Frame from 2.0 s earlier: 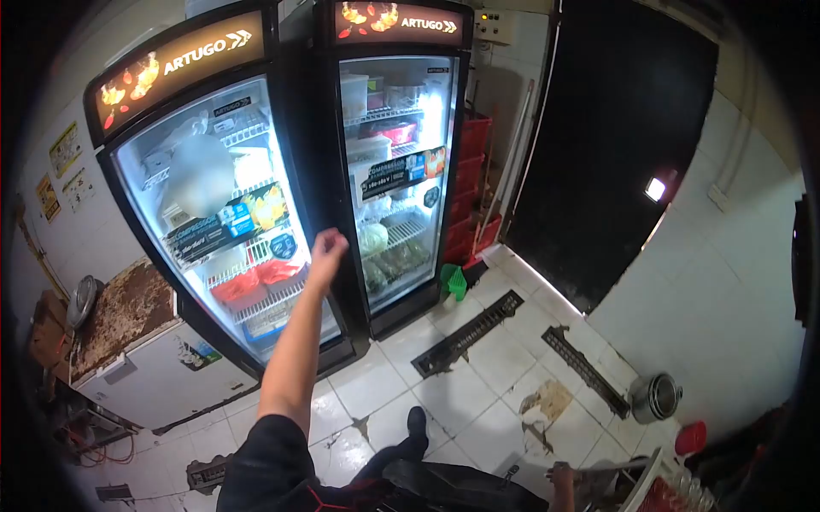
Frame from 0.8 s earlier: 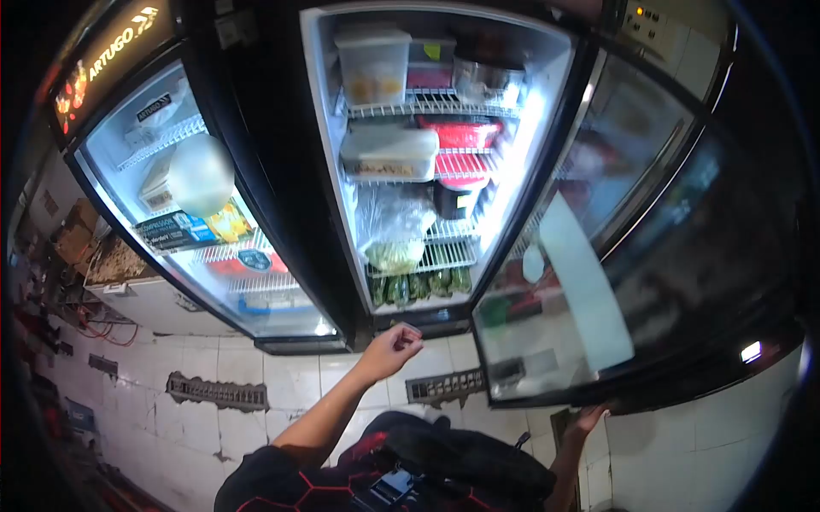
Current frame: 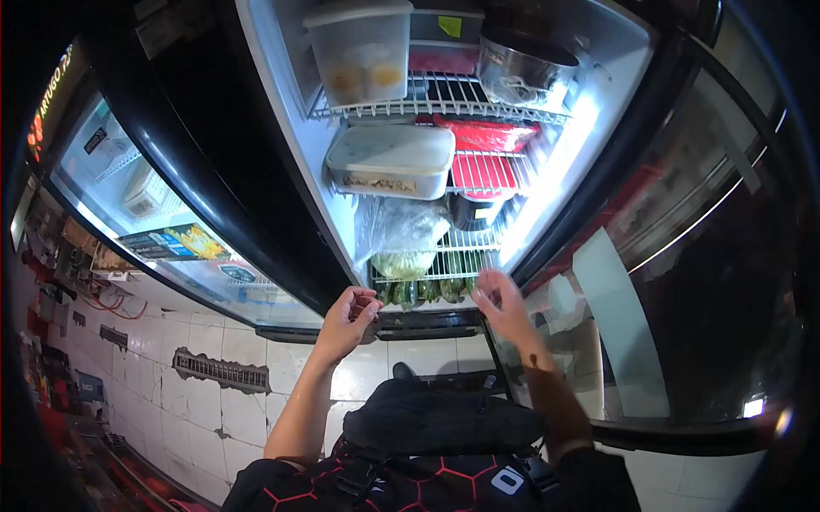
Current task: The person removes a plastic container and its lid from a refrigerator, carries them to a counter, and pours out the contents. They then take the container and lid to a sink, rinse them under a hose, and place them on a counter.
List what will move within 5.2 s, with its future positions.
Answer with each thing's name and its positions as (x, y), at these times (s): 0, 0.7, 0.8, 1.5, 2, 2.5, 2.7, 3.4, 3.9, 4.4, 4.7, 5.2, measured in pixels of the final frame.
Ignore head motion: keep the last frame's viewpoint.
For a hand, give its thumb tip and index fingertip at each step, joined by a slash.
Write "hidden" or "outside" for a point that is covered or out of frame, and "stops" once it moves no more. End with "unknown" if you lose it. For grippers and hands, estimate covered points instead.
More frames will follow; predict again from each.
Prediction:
rectangular food box with white lid: (391, 160) (462, 166) (477, 164) (499, 167) stops
clear plastic bag of food: (402, 225) (402, 225) (402, 225) (402, 225) (386, 231) (405, 268) (398, 289) (316, 376) (335, 346) (387, 282) (423, 226) (437, 190)
red square lid: hidden hidden hidden (404, 143) (404, 143) (404, 143) (404, 143) (410, 142) (398, 182) (456, 236) (494, 310) (508, 348)
tall translucent plastic container: hidden hidden hidden hidden hidden hidden hidden hidden (396, 215) (443, 268) (476, 342) (465, 364)
left hand: (375, 307)/(374, 298) (424, 211)/(402, 165) (447, 205)/(438, 161) (381, 298)/(372, 269) (339, 347)/(323, 327) (413, 297)/(390, 254) (397, 305)/(388, 283) (304, 377)/(293, 377) (325, 347)/(312, 346) (374, 276)/(363, 266) (407, 223)/(400, 209) (420, 209)/(403, 181)
right hand: (476, 298)/(483, 281) (509, 198)/(521, 157) (525, 196)/(543, 156) (416, 263)/(402, 236) (403, 220)/(397, 212) (412, 271)/(404, 266) (403, 274)/(399, 280) (394, 166)/(394, 164) (427, 193)/(428, 199) (493, 254)/(490, 255) (523, 332)/(523, 328) (532, 375)/(533, 371)

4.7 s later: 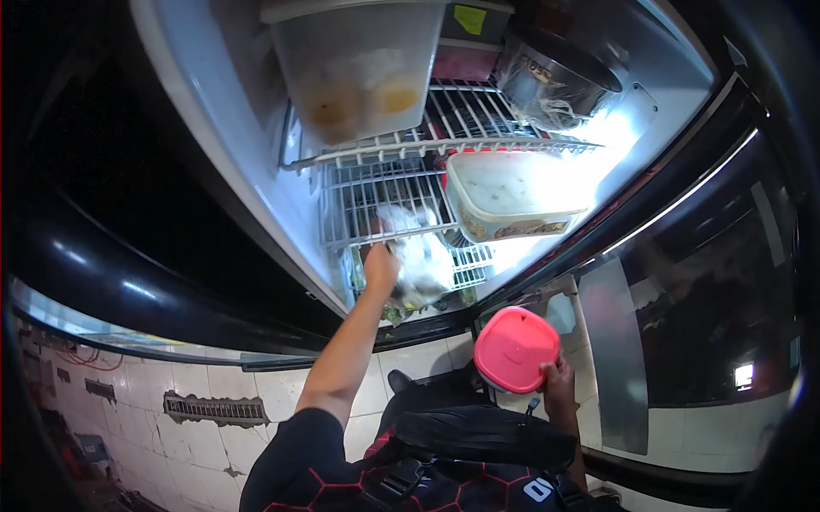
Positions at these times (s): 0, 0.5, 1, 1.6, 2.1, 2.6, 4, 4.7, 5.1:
clear plastic bag of food: (418, 253) (428, 209) (398, 223) (398, 223) hidden hidden hidden hidden hidden
red square lid: (516, 348) (529, 379) (487, 410) (374, 505) outside outside hidden hidden hidden
tall translucent plastic container: (497, 376) (489, 400) (480, 422) (387, 503) outside outside hidden hidden hidden
left hand: (403, 256)/(391, 239) (413, 235)/(390, 206) (423, 409)/(432, 396) (349, 494)/(344, 488) outside outside unknown
right hand: (543, 362)/(542, 356) (553, 396)/(552, 390) (517, 414)/(516, 409) (408, 484)/(401, 476) (274, 454)/(275, 446) (217, 442)/(220, 436) unknown

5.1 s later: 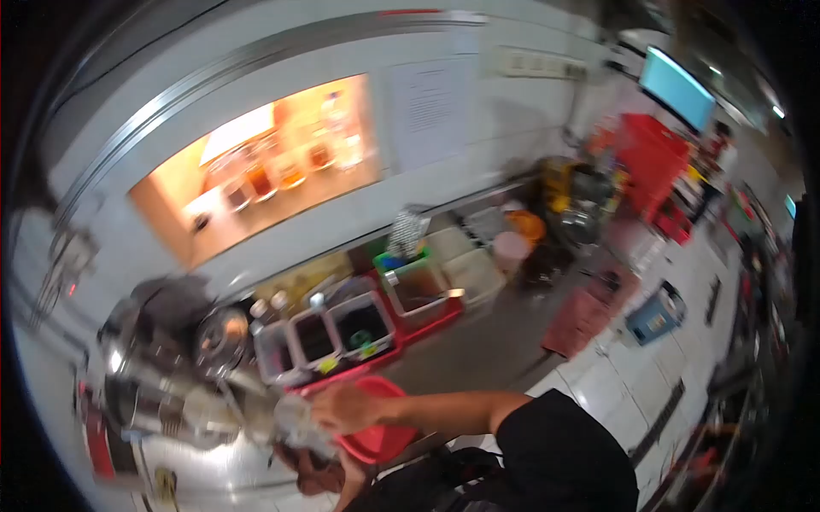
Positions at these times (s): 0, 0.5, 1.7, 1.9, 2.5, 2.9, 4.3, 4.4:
red square lid: (377, 420) (408, 411) (469, 381) stops
tall translucent plastic container: (361, 448) (372, 418) (373, 421) (373, 420) (341, 437) (273, 434) (256, 395) (256, 394)
small clear measuring cup: (295, 416) (295, 416) (274, 415) (271, 419) stops
left hand: (334, 436)/(353, 418) (340, 429)/(333, 414) (294, 422)/(252, 419) (292, 428)/(247, 425) (369, 476)/(303, 436) (289, 468)/(228, 429) (238, 377)/(224, 372) (238, 376)/(225, 372)
right hand: (328, 426)/(327, 420) (379, 386)/(388, 378) (398, 454)/(395, 394) (398, 452)/(389, 397) (375, 459)/(350, 412) (312, 459)/(294, 414) (275, 380)/(282, 379) (274, 378)/(281, 378)

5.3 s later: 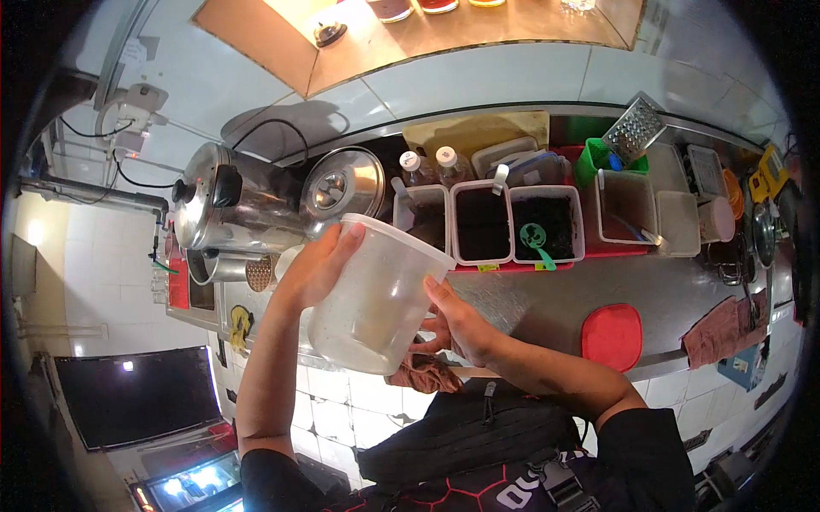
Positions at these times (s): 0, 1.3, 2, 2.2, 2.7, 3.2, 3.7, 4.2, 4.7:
red square lid: (611, 338) (611, 338) (606, 332) (600, 352) (481, 437) (259, 337) (242, 316) stops
tall translucent plastic container: (375, 294) (378, 374) (308, 454) (290, 478) (292, 483) (252, 454) (212, 419) (166, 351) (185, 287)
left hand: (357, 226)/(351, 234) (329, 393)/(321, 349) (306, 486)/(284, 467) (292, 500)/(270, 487) (296, 498)/(283, 491) (260, 470)/(253, 469) (217, 433)/(215, 434) (167, 363)/(162, 356) (183, 290)/(179, 282)
right hand: (430, 277)/(416, 274) (441, 403)/(424, 331) (574, 353)/(607, 314) (533, 371)/(559, 330) (432, 436)/(440, 412) (239, 330)/(247, 332) (199, 285)/(196, 265) (148, 261)/(148, 253) (157, 254)/(155, 243)

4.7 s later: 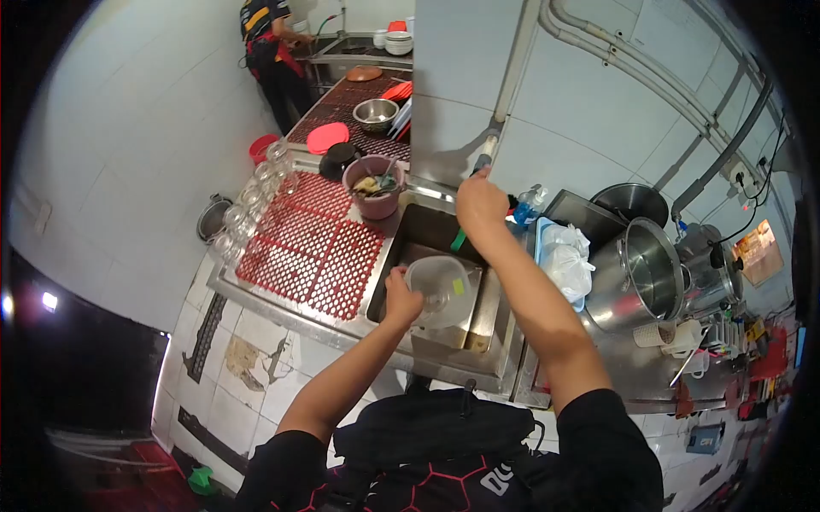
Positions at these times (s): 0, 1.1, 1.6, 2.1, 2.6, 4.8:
tall translucent plastic container: (438, 292) (467, 276) (473, 287) (469, 275) (459, 280) (458, 271)
left hand: (415, 292)/(404, 270) (442, 263)/(443, 256) (439, 272)/(438, 264) (441, 273)/(436, 266) (434, 281)/(435, 270) (438, 267)/(438, 255)
right hand: (471, 193)/(481, 171) (447, 265)/(438, 266) (454, 260)/(443, 259) (445, 278)/(456, 280) (443, 281)/(450, 284) (456, 264)/(456, 271)

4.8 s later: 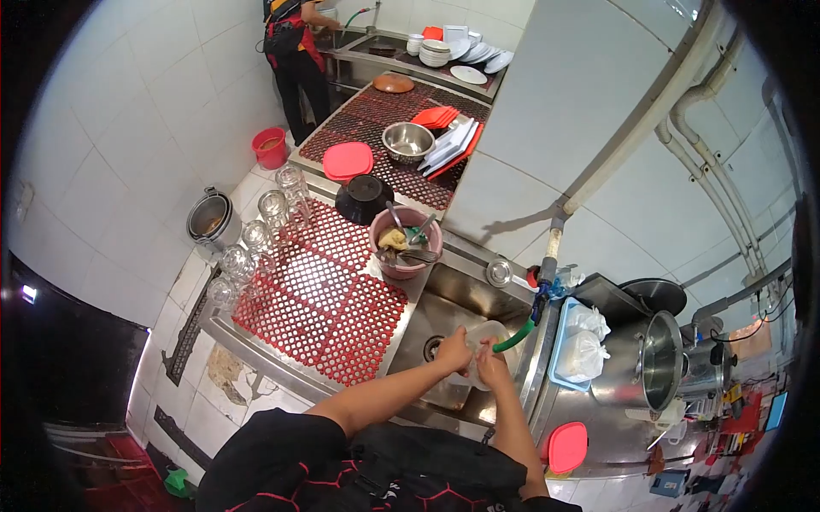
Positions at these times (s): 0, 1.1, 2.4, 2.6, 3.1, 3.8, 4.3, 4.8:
tall translucent plastic container: (484, 353) (444, 371) (471, 347) (469, 354) (462, 327) (486, 354) (476, 344) (478, 348)
left hand: (466, 349)/(465, 334) (394, 360)/(388, 347) (399, 368)/(398, 360) (403, 366)/(401, 358) (408, 370)/(405, 361) (399, 368)/(400, 361) (400, 377)/(400, 368) (392, 375)/(393, 369)
right hand: (483, 346)/(480, 350) (477, 369)/(465, 367) (458, 382)/(455, 379) (456, 389)/(452, 385) (462, 364)/(459, 360) (469, 381)/(466, 382) (466, 373)/(464, 372) (470, 370)/(468, 372)

